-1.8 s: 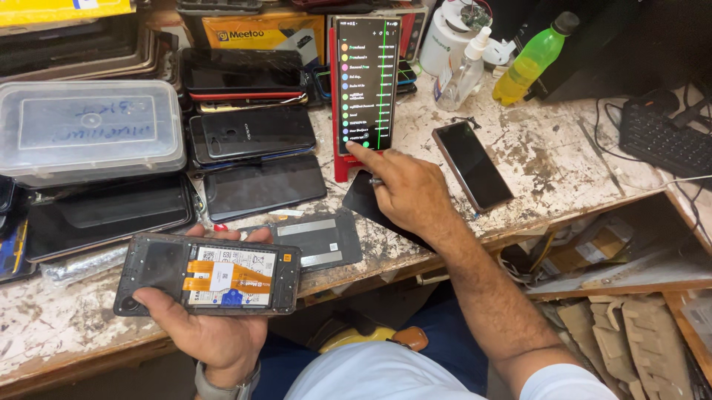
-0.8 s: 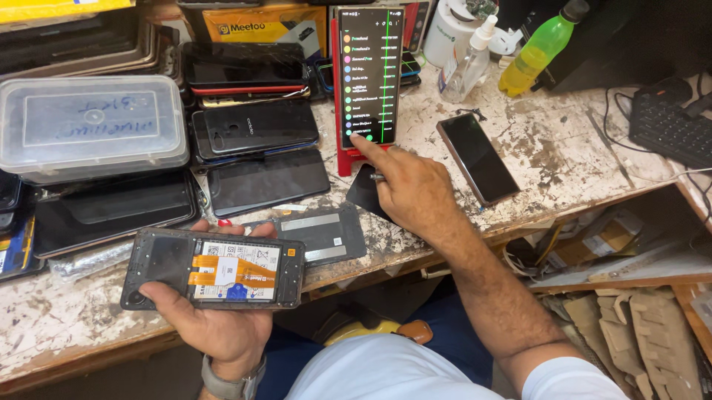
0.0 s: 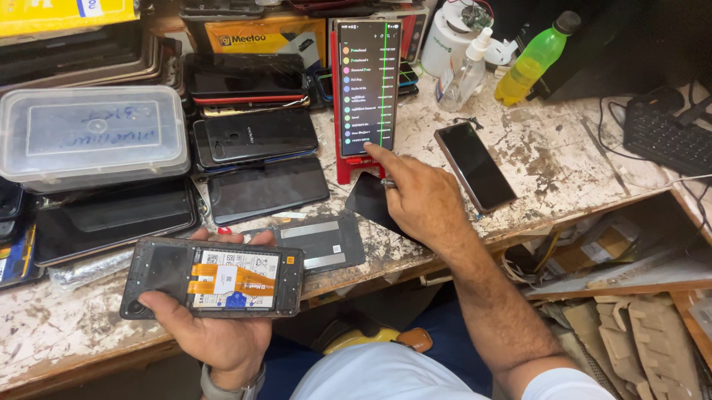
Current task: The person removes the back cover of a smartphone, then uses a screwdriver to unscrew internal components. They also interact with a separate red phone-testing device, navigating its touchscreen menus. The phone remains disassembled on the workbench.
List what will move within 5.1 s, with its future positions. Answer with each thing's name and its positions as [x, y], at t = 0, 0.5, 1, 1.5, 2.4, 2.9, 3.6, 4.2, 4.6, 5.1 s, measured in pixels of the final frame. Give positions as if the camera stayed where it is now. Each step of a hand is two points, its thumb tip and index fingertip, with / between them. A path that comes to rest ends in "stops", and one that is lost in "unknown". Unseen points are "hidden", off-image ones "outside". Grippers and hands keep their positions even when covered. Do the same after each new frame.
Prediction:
black smartphone with exposed battery: [212, 278] [215, 278] [216, 272] [205, 269] [204, 271] [206, 267] [208, 266] [215, 264] [229, 275] [244, 267]
small silver precision screwdriver: [389, 183] [386, 167] [389, 251] [340, 259] [319, 264] [306, 267] [318, 262] [321, 259] [330, 243] [342, 264]
left hand: [136, 297]/[205, 235] [141, 297]/[209, 235] [137, 294]/[207, 228] [118, 313]/[209, 222] [128, 318]/[214, 226] [130, 312]/[213, 222] [120, 304]/[214, 216] [133, 293]/[218, 215] [148, 286]/[247, 227] [157, 268]/[254, 220]
right hand: [395, 187]/[372, 144] [390, 167]/[364, 123] [372, 253]/[363, 250] [340, 269]/[352, 246] [311, 270]/[322, 255] [315, 273]/[307, 265] [319, 264]/[316, 245] [320, 265]/[316, 249] [341, 254]/[331, 246] [350, 269]/[348, 256]

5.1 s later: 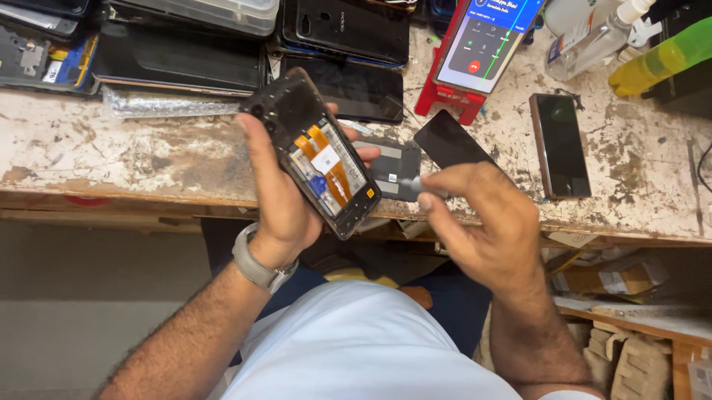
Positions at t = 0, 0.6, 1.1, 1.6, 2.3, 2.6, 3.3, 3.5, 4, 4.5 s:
black smartphone with exposed battery: [310, 153] [295, 138] [295, 130] [292, 127] [295, 127] [289, 143] [305, 143] [303, 141] [301, 137] [298, 133]
small silver precision screwdriver: [418, 186] [390, 200] [385, 195] [393, 188] [397, 182] [424, 169] [415, 203] [410, 207] [389, 201] [396, 202]
left hand: [227, 118]/[333, 108] [200, 121]/[316, 90] [206, 117]/[319, 83] [204, 115]/[307, 77] [207, 117]/[310, 81] [211, 123]/[317, 104] [213, 113]/[327, 99] [207, 116]/[325, 94] [209, 120]/[322, 91] [206, 113]/[320, 88]
right hand: [424, 194]/[431, 178] [391, 216]/[397, 198] [386, 209]/[391, 176] [398, 194]/[396, 166] [401, 196]/[404, 182] [426, 182]/[426, 168] [414, 214]/[421, 198] [406, 221]/[412, 204] [401, 224]/[396, 200] [399, 214]/[401, 189]

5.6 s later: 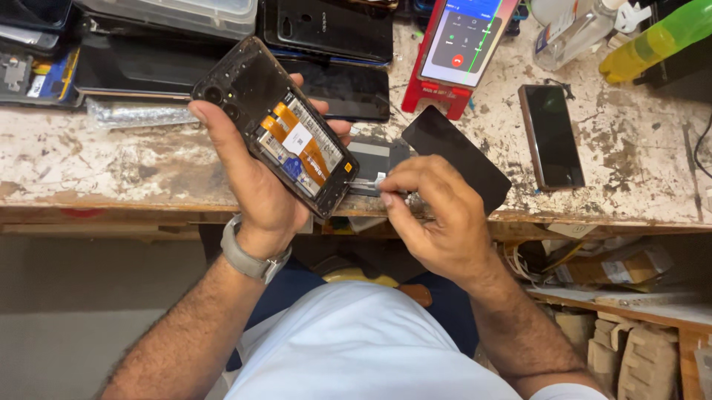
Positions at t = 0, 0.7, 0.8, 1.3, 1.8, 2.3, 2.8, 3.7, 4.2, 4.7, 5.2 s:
black smartphone with exposed battery: [277, 127] [270, 133] [272, 131] [265, 130] [268, 128] [313, 161] [288, 143] [279, 131] [281, 132] [280, 128] [276, 127]
small silver precision screwdriver: [386, 188] [381, 190] [379, 191] [385, 182] [384, 185] [386, 176] [400, 198] [369, 205] [368, 203] [381, 195] [377, 196]
left hand: [180, 112]/[298, 82] [176, 112]/[289, 87] [176, 112]/[290, 89] [167, 114]/[283, 86] [172, 114]/[286, 84] [245, 122]/[339, 118] [195, 110]/[310, 98] [189, 115]/[300, 86] [194, 111]/[303, 86] [194, 110]/[302, 83] [187, 111]/[291, 76]
right hand: [388, 197]/[390, 186] [386, 202]/[386, 192] [384, 202]/[384, 191] [392, 192]/[391, 183] [389, 195]/[391, 184] [388, 184]/[389, 171] [405, 206]/[412, 195] [369, 219]/[375, 205] [372, 214]/[371, 196] [375, 204]/[372, 171] [377, 201]/[375, 169]

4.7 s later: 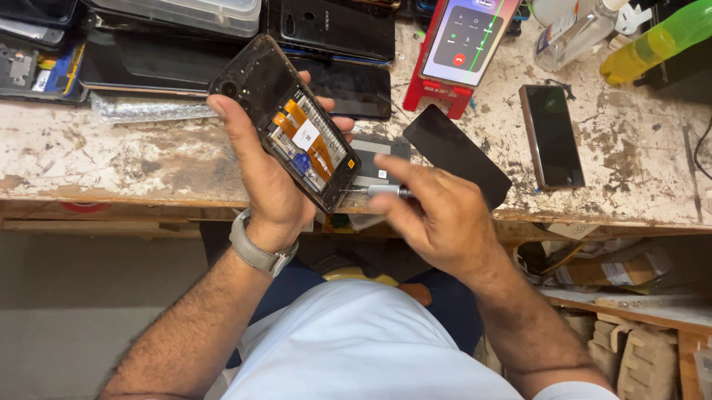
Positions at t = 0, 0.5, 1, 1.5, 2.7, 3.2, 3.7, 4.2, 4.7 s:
black smartphone with exposed battery: [286, 123] [283, 122] [285, 121] [324, 155] [284, 126] [287, 118] [282, 103] [280, 99] [280, 106]
small silver precision screwdriver: [385, 191] [381, 191] [378, 190] [389, 169] [364, 215] [368, 213] [374, 199] [376, 198] [389, 183]
left hand: [202, 104]/[308, 79] [196, 105]/[297, 72] [198, 98]/[304, 73] [264, 114]/[350, 115] [193, 96]/[304, 82] [197, 85]/[308, 72] [189, 72]/[303, 60] [187, 71]/[302, 56] [192, 82]/[299, 68]
right hand: [379, 200]/[377, 167] [381, 197]/[380, 165] [387, 197]/[385, 181] [397, 180]/[392, 166] [371, 229]/[370, 216] [365, 231]/[368, 198] [365, 213]/[368, 173] [374, 202]/[373, 179] [399, 200]/[393, 189]

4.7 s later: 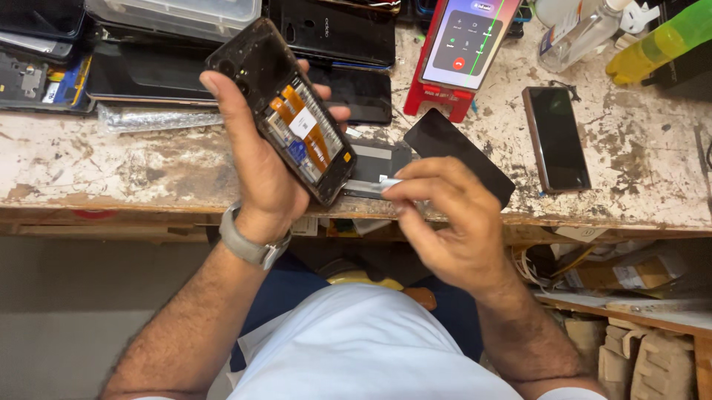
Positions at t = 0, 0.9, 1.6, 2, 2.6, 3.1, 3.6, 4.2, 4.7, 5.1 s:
black smartphone with exposed battery: [283, 111] [311, 142] [304, 136] [294, 131] [301, 128] [292, 143] [318, 153] [322, 168] [324, 174] [326, 174]
small silver precision screwdriver: [392, 187] [377, 212] [355, 217] [368, 210] [370, 205] [411, 165] [414, 173] [399, 149] stops
left hand: [196, 89]/[302, 74] [225, 95]/[333, 99] [224, 95]/[327, 93] [211, 89]/[318, 89] [221, 83]/[324, 84] [217, 96]/[315, 102] [250, 101]/[345, 117] [249, 114]/[360, 113] [260, 122]/[359, 118] [263, 121]/[358, 116]
right hand: [402, 203]/[395, 193] [384, 224]/[384, 209] [368, 238]/[360, 217] [362, 225]/[364, 190] [375, 218]/[381, 196] [413, 175]/[417, 166] [416, 183]/[425, 173] [399, 160]/[407, 147] [394, 158]/[401, 140] [398, 158]/[397, 135]

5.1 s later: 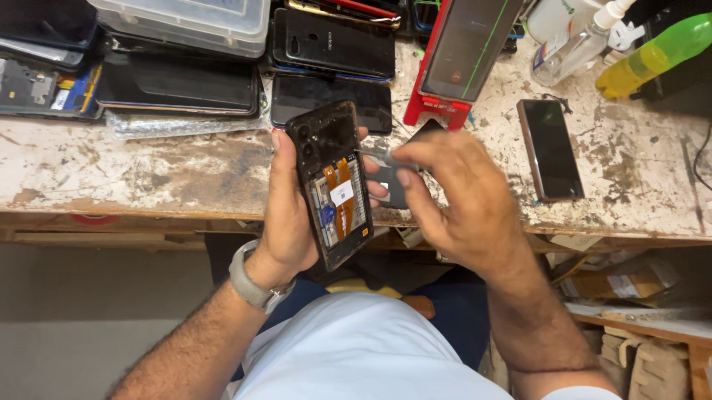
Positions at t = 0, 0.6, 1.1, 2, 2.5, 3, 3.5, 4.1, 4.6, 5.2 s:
black smartphone with exposed battery: [330, 184] [328, 179] [326, 181] [330, 165] [369, 158] [323, 189] [317, 192] stops
small silver precision screwdriver: [400, 163] [407, 154] [406, 154] [443, 160] [531, 161] [422, 163] [390, 137] [398, 131] [397, 130] [392, 128]
left hand: [268, 134]/[361, 127] [266, 130]/[363, 127] [265, 128]/[361, 126] [354, 126]/[360, 144] [382, 186]/[353, 124] [264, 126]/[361, 126] [266, 136]/[346, 133] [279, 147]/[357, 153] [278, 142]/[353, 142] [273, 143]/[348, 136]
right hand: [402, 170]/[402, 148] [413, 152]/[416, 123] [405, 157]/[409, 136] [449, 168]/[453, 152] [537, 166]/[549, 153] [428, 172]/[436, 156] [394, 148]/[399, 132] [389, 147]/[404, 107] [390, 138]/[399, 106] [390, 136]/[401, 98]

